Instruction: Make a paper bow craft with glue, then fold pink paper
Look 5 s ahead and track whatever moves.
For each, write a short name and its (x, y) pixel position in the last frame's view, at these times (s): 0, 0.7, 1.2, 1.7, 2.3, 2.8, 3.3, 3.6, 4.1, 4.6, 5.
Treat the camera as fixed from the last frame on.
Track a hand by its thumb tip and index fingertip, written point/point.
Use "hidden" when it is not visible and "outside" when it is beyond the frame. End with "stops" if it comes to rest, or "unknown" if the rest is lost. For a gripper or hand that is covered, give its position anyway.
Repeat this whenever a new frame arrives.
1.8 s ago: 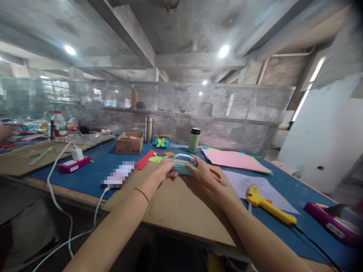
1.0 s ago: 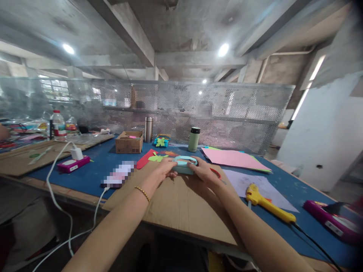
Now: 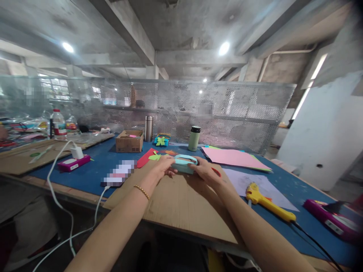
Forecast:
left hand: (178, 162)/(178, 161) (179, 162)/(179, 160) (176, 158)/(175, 159) (178, 159)/(177, 161) (180, 161)/(178, 159) (182, 160)/(179, 158) (184, 163)/(179, 161) stops
right hand: (190, 165)/(185, 161) (188, 166)/(184, 162) (192, 159)/(190, 156) (188, 164)/(184, 159) (190, 164)/(186, 160) (191, 161)/(187, 158) (189, 163)/(186, 162) (190, 163)/(187, 161) stops

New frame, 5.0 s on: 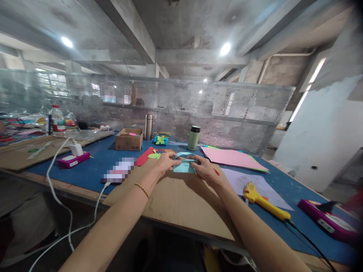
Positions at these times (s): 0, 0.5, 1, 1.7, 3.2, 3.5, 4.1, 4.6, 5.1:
left hand: (183, 163)/(180, 159) (184, 160)/(181, 156) (183, 156)/(180, 157) (184, 157)/(182, 156) (185, 159)/(182, 159) (186, 156)/(183, 159) (183, 159)/(183, 161) stops
right hand: (192, 164)/(186, 158) (193, 161)/(191, 154) (192, 164)/(189, 157) (192, 159)/(188, 159) (190, 161)/(187, 160) (191, 162)/(188, 161) (192, 159)/(188, 161) (194, 156)/(191, 163) (212, 147)/(205, 154)

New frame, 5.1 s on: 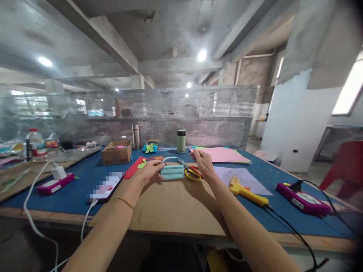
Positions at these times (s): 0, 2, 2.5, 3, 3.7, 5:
green paper bow cutout: (142, 164) (142, 164) (148, 162) (171, 177) (166, 189) (171, 192)
right hand: (194, 148)/(190, 156) (183, 160)/(186, 167) (185, 160)/(187, 167) (179, 163)/(179, 168) (178, 174)/(174, 171) (240, 192)/(241, 191)

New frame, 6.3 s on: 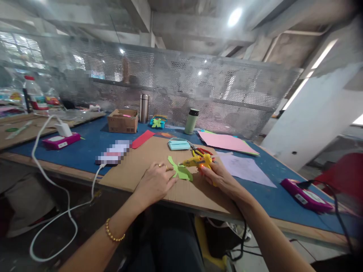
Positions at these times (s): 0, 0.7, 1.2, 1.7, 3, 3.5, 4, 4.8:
left hand: (178, 178)/(177, 176) (179, 178)/(177, 177) (179, 178)/(177, 177) (178, 179)/(177, 176) (178, 179)/(178, 177) (168, 156)/(162, 159) (173, 161)/(175, 163) (175, 164)/(176, 167)

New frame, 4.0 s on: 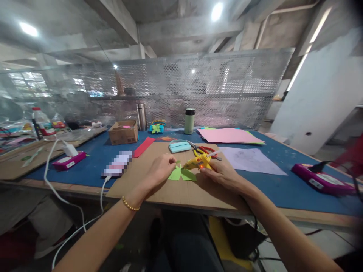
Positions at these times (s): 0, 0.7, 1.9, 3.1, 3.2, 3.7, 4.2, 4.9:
left hand: (174, 165)/(176, 166) (176, 167)/(177, 170) (175, 168)/(177, 170) (168, 164)/(173, 157) (169, 170)/(172, 165) (181, 190)/(179, 181) stops
right hand: (199, 168)/(200, 171) (199, 167)/(204, 175) (200, 167)/(198, 170) (200, 167)/(201, 171) (201, 166)/(201, 170) (200, 167)/(198, 170) (200, 167)/(197, 166) (201, 168)/(195, 165)

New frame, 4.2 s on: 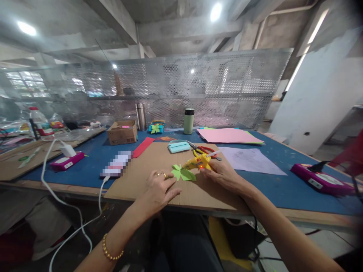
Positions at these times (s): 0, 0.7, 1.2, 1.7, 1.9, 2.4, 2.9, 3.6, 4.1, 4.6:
yellow hot glue gun: (199, 160) (199, 161) (200, 161) (204, 157) (206, 155) (208, 153) (211, 153) (210, 154) (203, 156) (200, 159)
left hand: (180, 190)/(179, 183) (180, 188)/(179, 184) (180, 188)/(180, 183) (180, 187)/(180, 183) (179, 187)/(180, 184) (176, 160)/(173, 167) (187, 166)/(188, 162) (179, 163)/(183, 163) (176, 165)/(181, 166) (178, 166)/(182, 167)

